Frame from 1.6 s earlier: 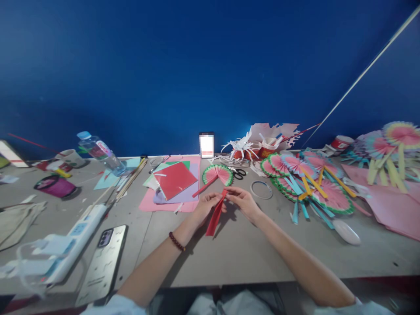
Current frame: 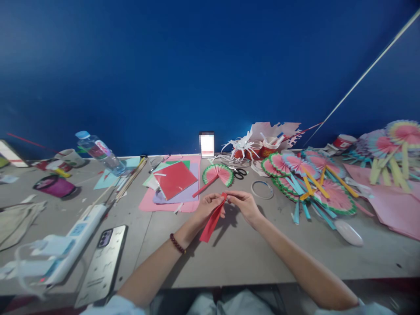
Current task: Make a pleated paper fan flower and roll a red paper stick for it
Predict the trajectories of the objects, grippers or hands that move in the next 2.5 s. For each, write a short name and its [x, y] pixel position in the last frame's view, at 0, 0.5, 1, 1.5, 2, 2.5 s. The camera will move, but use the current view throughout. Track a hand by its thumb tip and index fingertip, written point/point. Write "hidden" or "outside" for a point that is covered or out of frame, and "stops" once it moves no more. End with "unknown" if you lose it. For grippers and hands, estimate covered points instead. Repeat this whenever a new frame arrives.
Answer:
right hand: [226, 197]/[224, 193] [226, 198]/[224, 195] [227, 196]/[225, 194] [227, 194]/[227, 201] stops

